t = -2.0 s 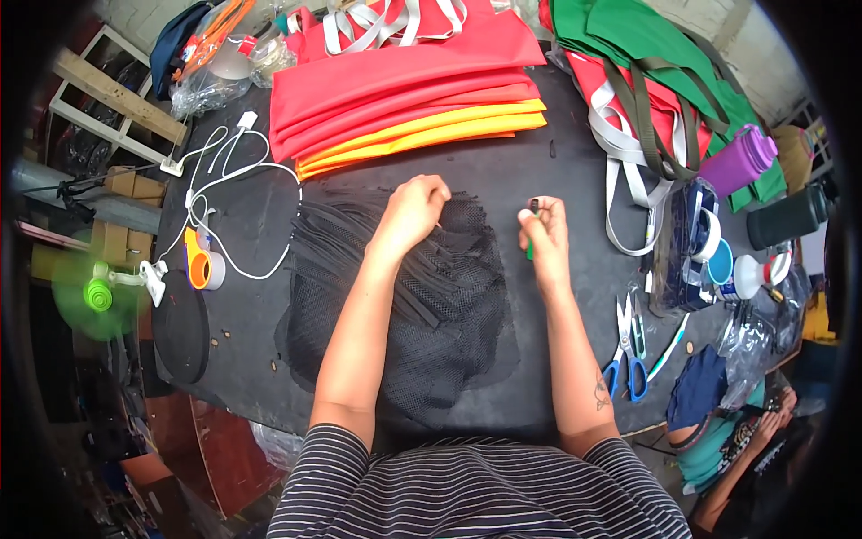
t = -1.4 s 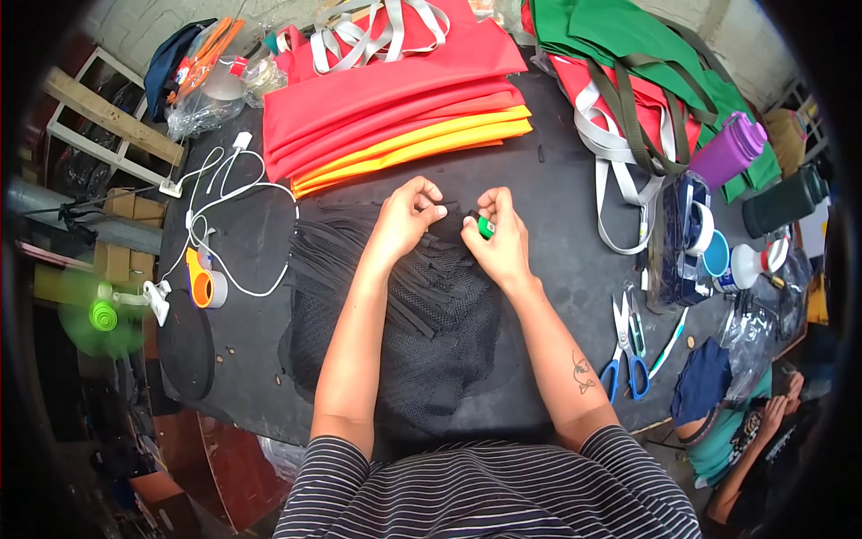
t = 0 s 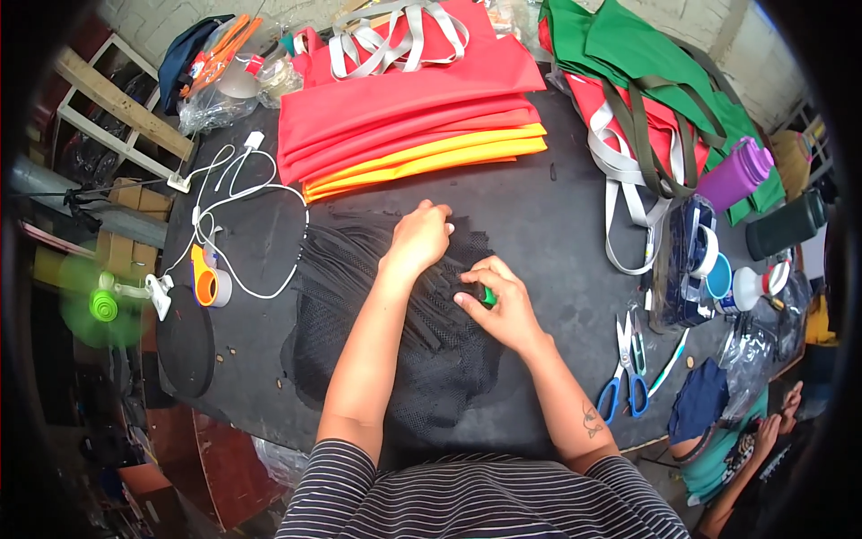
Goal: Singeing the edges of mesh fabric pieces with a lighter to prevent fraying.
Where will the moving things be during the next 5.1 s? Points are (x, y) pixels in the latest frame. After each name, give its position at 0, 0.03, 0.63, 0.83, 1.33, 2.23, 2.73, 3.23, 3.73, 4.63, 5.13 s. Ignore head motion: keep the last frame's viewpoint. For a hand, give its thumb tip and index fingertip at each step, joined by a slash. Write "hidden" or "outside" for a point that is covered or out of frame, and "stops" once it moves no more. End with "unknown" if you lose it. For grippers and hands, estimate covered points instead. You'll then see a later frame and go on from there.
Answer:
green lighter: (486, 294) (491, 292) (495, 226) (492, 230) (478, 234) (495, 277) (512, 231) (480, 232) (476, 230) (477, 229) (514, 254)
left hand: (451, 225)/(448, 212) (450, 225)/(447, 211) (447, 223)/(443, 208) (447, 224)/(439, 214) (450, 224)/(440, 216) (467, 235)/(443, 239) (447, 234)/(434, 217) (444, 226)/(428, 218) (446, 223)/(432, 216) (453, 217)/(452, 207) (443, 222)/(445, 224)
right hand: (463, 296)/(467, 273) (462, 298)/(466, 273) (488, 219)/(496, 210) (475, 220)/(489, 213) (467, 230)/(485, 205) (471, 278)/(470, 259) (504, 236)/(512, 221) (465, 230)/(487, 205) (458, 225)/(483, 204) (463, 226)/(481, 203) (498, 246)/(519, 232)

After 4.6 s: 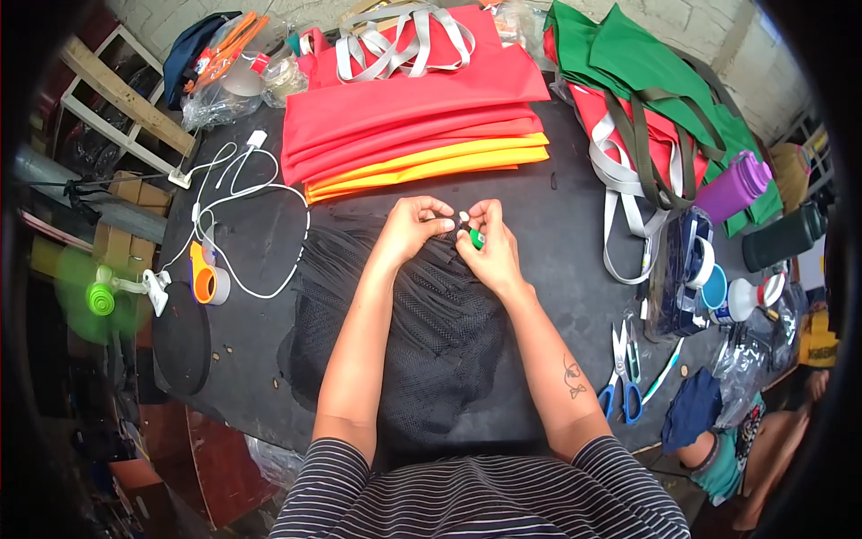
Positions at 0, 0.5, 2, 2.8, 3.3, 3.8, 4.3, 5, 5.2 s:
green lighter: (474, 239) (510, 264) (502, 238) (492, 246) (481, 255) (478, 251) (539, 260) (501, 254) (498, 255)
left hand: (451, 226)/(450, 216) (441, 231)/(443, 233) (441, 231)/(451, 228) (445, 247)/(448, 229) (445, 247)/(444, 231) (445, 248)/(441, 242) (449, 243)/(440, 247) (452, 253)/(458, 228) (453, 243)/(464, 223)
right hand: (461, 235)/(479, 213) (495, 255)/(515, 242) (495, 236)/(506, 228) (485, 243)/(495, 234) (468, 251)/(486, 226) (460, 249)/(470, 246) (531, 235)/(538, 232) (481, 253)/(491, 244) (473, 256)/(481, 240)

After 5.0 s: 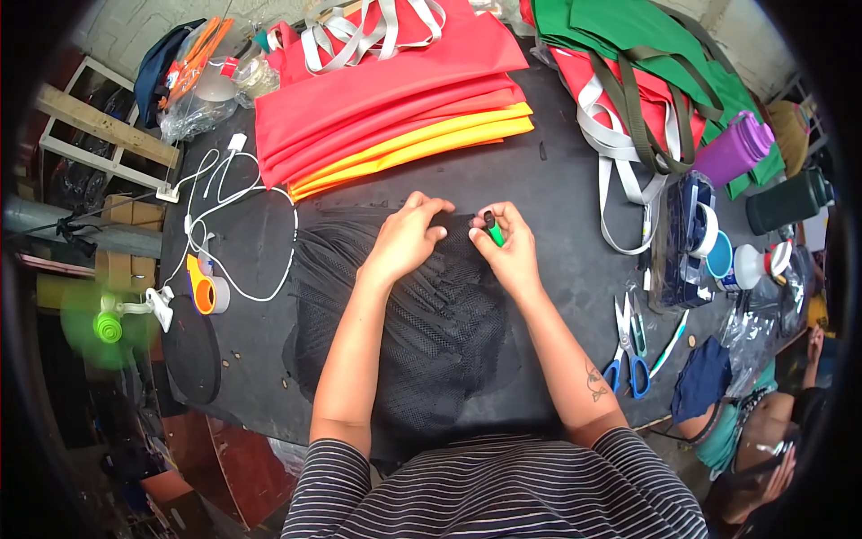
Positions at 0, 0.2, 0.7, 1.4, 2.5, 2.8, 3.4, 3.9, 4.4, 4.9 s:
green lighter: (494, 230) (490, 232) (490, 218) (487, 233) (505, 221) (501, 237) (482, 244) (476, 245) (517, 230) (488, 251)
left hand: (443, 234)/(446, 207) (443, 224)/(452, 201) (440, 224)/(437, 217) (441, 220)/(436, 216) (443, 236)/(442, 222) (437, 243)/(432, 233) (439, 230)/(435, 213) (446, 237)/(443, 236) (446, 245)/(449, 228) (447, 240)/(442, 232)
right hand: (473, 231)/(482, 220) (464, 236)/(471, 219) (483, 218)/(487, 213) (468, 227)/(487, 208) (497, 218)/(505, 221) (479, 227)/(493, 223) (467, 240)/(487, 217) (458, 241)/(466, 239) (508, 224)/(515, 225) (476, 248)/(494, 226)

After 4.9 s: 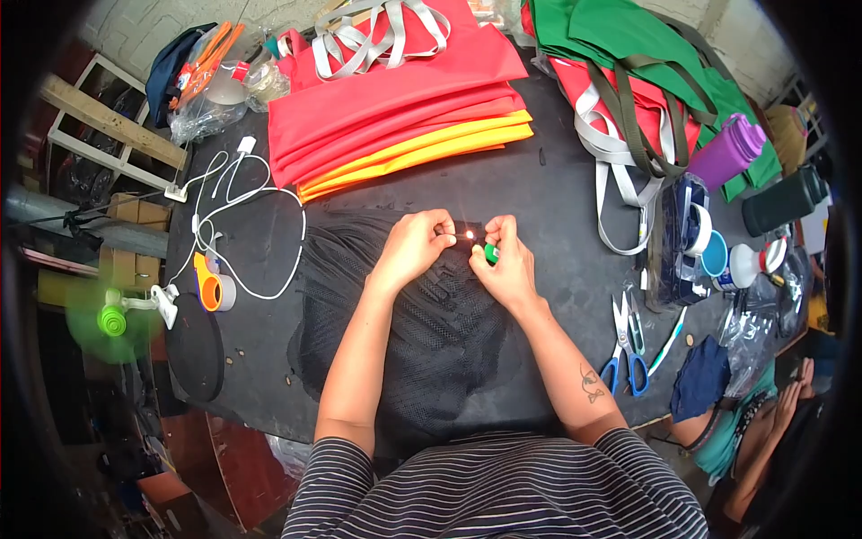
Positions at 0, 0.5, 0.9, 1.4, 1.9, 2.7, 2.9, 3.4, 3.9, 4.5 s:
green lighter: (489, 252) (486, 250) (495, 241) (505, 230) (488, 245) (517, 229) (514, 230) (507, 233) (495, 247) (487, 229)
left hand: (449, 241)/(445, 234) (450, 239)/(443, 230) (449, 239)/(451, 226) (447, 243)/(443, 223) (450, 237)/(444, 220) (451, 228)/(447, 228) (449, 241)/(452, 230) (449, 248)/(457, 231) (451, 232)/(446, 217) (455, 220)/(446, 213)
right hand: (477, 249)/(495, 228) (468, 242)/(472, 242) (514, 218)/(517, 217) (502, 227)/(507, 228) (478, 241)/(495, 221) (486, 219)/(498, 215) (509, 214)/(518, 212) (502, 232)/(507, 233) (477, 240)/(492, 234) (476, 225)/(495, 202)

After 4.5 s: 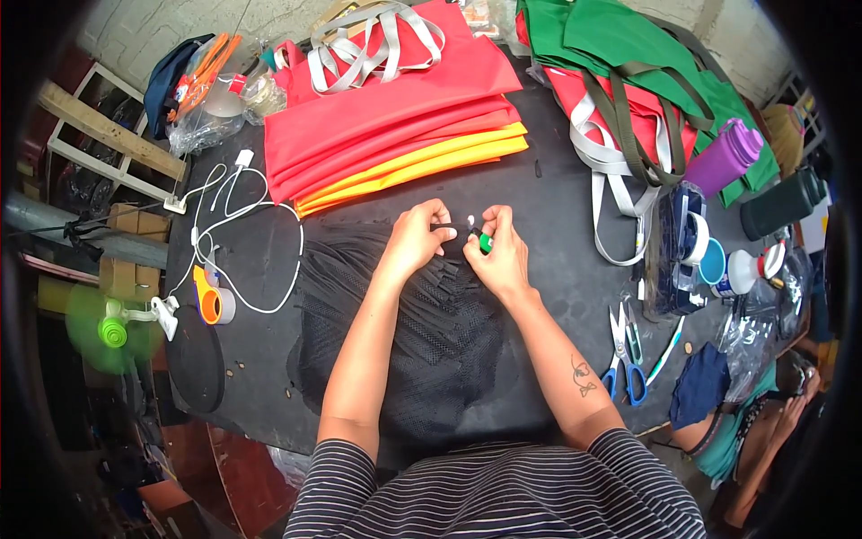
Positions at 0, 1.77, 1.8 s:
green lighter: (483, 243) (490, 268) (488, 268)
left hand: (452, 234)/(442, 227) (444, 259)/(437, 246) (444, 259)/(437, 247)
right hand: (473, 239)/(491, 215) (475, 262)/(494, 245) (473, 263)/(494, 243)

